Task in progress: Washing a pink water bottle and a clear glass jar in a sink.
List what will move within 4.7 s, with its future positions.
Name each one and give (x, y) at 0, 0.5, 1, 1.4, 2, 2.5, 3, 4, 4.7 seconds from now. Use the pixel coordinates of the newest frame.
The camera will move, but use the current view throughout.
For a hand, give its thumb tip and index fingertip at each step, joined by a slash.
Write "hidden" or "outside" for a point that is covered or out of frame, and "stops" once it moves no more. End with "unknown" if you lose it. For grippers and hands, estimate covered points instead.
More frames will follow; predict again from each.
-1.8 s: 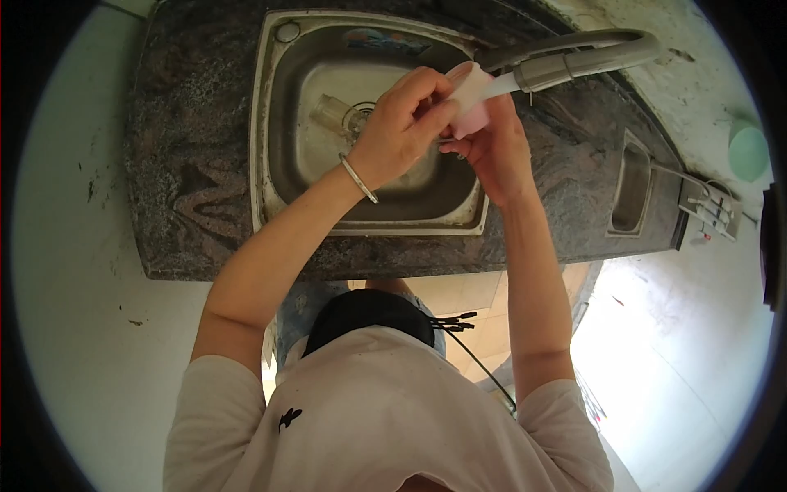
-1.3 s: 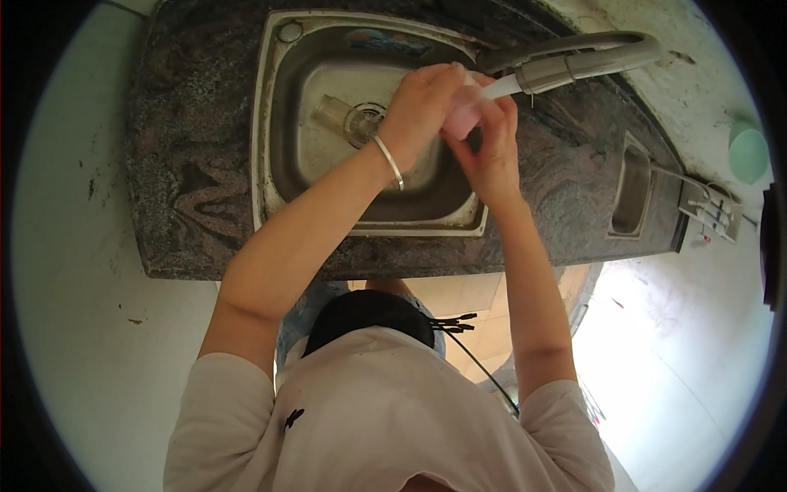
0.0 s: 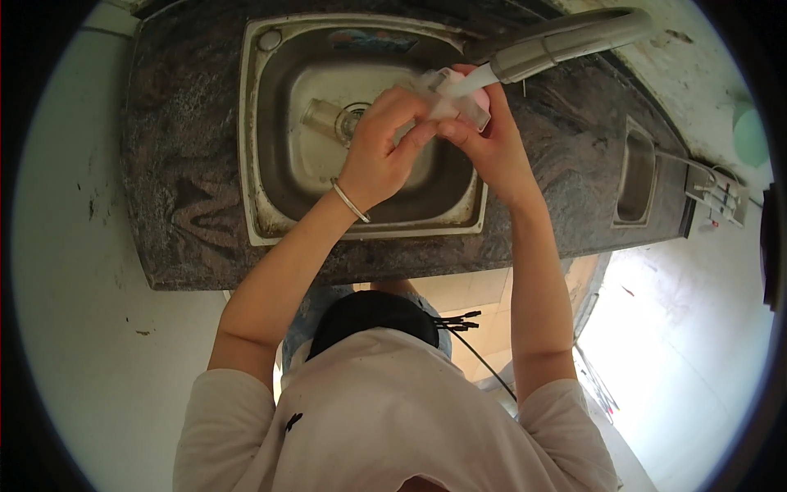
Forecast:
pink bottle lid with strap: (465, 101) (454, 106) (456, 101) (464, 91) (466, 101) (482, 92) (471, 95) (407, 174) hidden
clear glass jar: (332, 119) (332, 119) (332, 119) (332, 119) (332, 119) (332, 119) (332, 119) (403, 105) (411, 115)
left hand: (433, 126)/(426, 123) (437, 114)/(442, 111) (429, 121)/(439, 96) (445, 97)/(443, 86) (451, 100)/(447, 95) (454, 94)/(454, 101) (442, 104)/(448, 106) (371, 74)/(391, 83) (397, 76)/(404, 65)
right hand: (437, 123)/(459, 75) (428, 133)/(463, 75) (421, 131)/(463, 67) (439, 127)/(467, 65) (453, 127)/(472, 65) (463, 114)/(487, 70) (453, 125)/(478, 73) (393, 135)/(440, 98) (393, 142)/(425, 101)

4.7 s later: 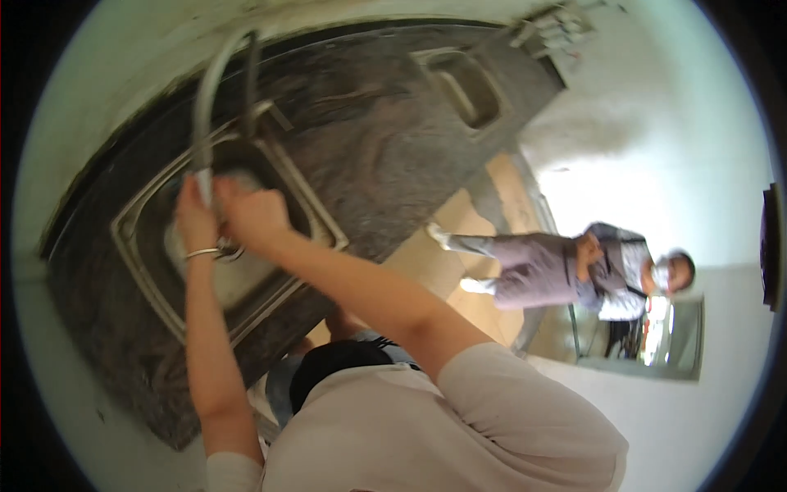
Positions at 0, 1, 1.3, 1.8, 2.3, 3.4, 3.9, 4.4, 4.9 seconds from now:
pink bottle lid with strap: hidden hidden (302, 345) (329, 336) (316, 332) (332, 375) (329, 346) (366, 361) (352, 364)
clear glass jar: (219, 203) (277, 280) (280, 290) (278, 301) (288, 302) (289, 336) (275, 303) (291, 311) (278, 323)
left hand: (204, 186)/(204, 176) (247, 236)/(260, 239) (218, 252)/(234, 249) (270, 277)/(244, 258) (275, 267)/(254, 258) (246, 253)/(251, 267) (195, 268)/(210, 291) (228, 255)/(234, 262) (213, 281)/(220, 294)
right hand: (228, 229)/(224, 187) (268, 305)/(283, 256) (285, 322)/(310, 275) (291, 336)/(288, 268) (298, 316)/(311, 267) (299, 368)/(283, 335) (301, 328)/(307, 279) (336, 348)/(333, 309) (325, 350)/(316, 310)

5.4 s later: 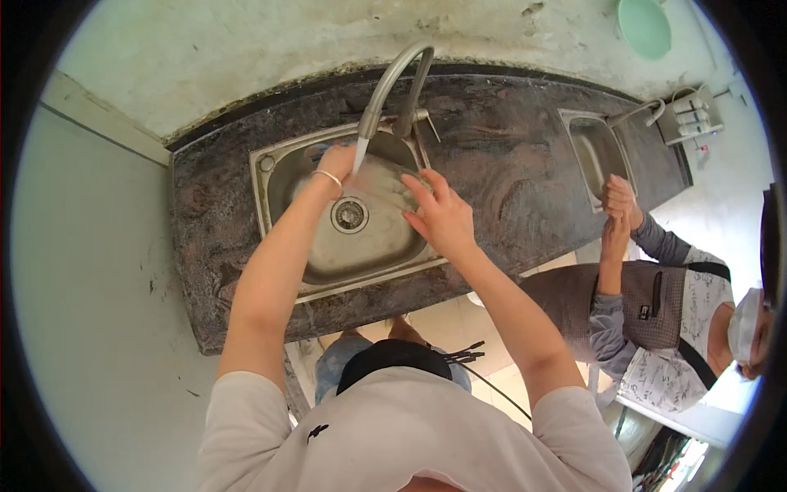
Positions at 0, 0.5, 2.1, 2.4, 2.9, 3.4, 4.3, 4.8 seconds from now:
pink bottle lid with strap: (414, 234) (410, 228) (405, 260) (410, 265) (403, 287) (406, 331) (355, 310) (387, 300)
clear glass jar: (384, 184) (385, 194) (338, 190) (327, 173) (336, 182) (355, 226) (341, 268) (380, 235)
left hand: (362, 147)/(366, 159) (376, 161)/(373, 187) (348, 191)/(338, 169) (347, 172)/(331, 151) (353, 185)/(340, 160) (371, 222)/(356, 197) (317, 207)/(327, 229) (363, 183)/(367, 180)
right hand: (407, 214)/(415, 176) (403, 226)/(413, 190) (411, 244)/(397, 249) (431, 241)/(416, 247) (417, 269)/(402, 265) (419, 322)/(407, 320) (335, 314)/(354, 272) (382, 272)/(415, 251)

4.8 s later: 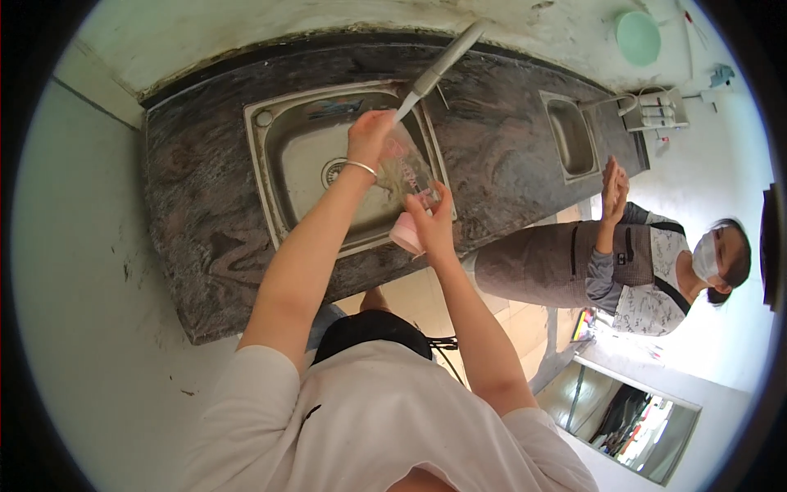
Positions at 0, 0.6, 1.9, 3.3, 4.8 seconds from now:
pink bottle lid with strap: (408, 231) (423, 206) (431, 222) (422, 120) (593, 398)
clear glass jar: (403, 166) (401, 170) (413, 159) (383, 136) (323, 76)
left hand: (391, 115)/(389, 115) (377, 124)/(382, 129) (393, 111)/(396, 109) (401, 151)/(379, 113) (303, 124)/(326, 98)
right hand: (407, 202)/(434, 184) (409, 208)/(430, 172) (450, 175)/(404, 198) (442, 90)/(422, 94) (605, 400)/(611, 382)

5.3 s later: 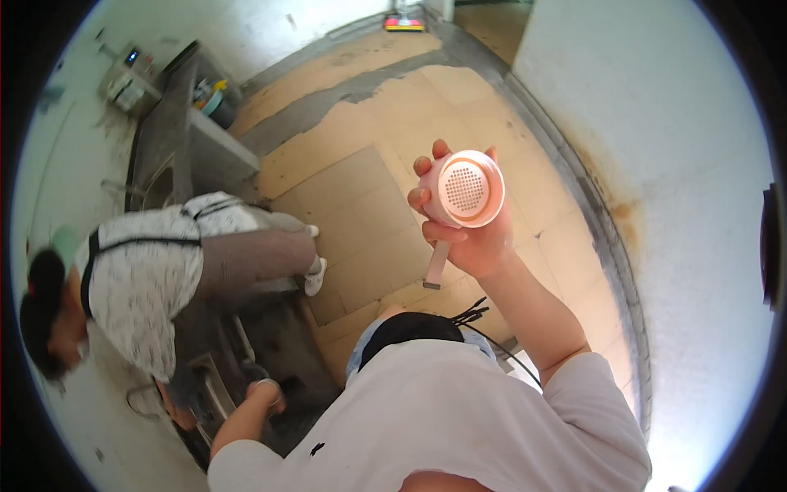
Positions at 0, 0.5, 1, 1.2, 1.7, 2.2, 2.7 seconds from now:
pink bottle lid with strap: (464, 188) (537, 81) (582, 27) (578, 90) (524, 32) outside (583, 8)
clear glass jar: (257, 379) (438, 84) outside outside outside outside outside
left hand: (276, 411)/(269, 406) (442, 100)/(447, 66) outside outside outside outside outside
right hand: (490, 150)/(442, 143) (576, 71)/(539, 45) (602, 26)/(578, 13) (568, 79)/(570, 84) (518, 26)/(523, 29) outside (589, 4)/(586, 9)

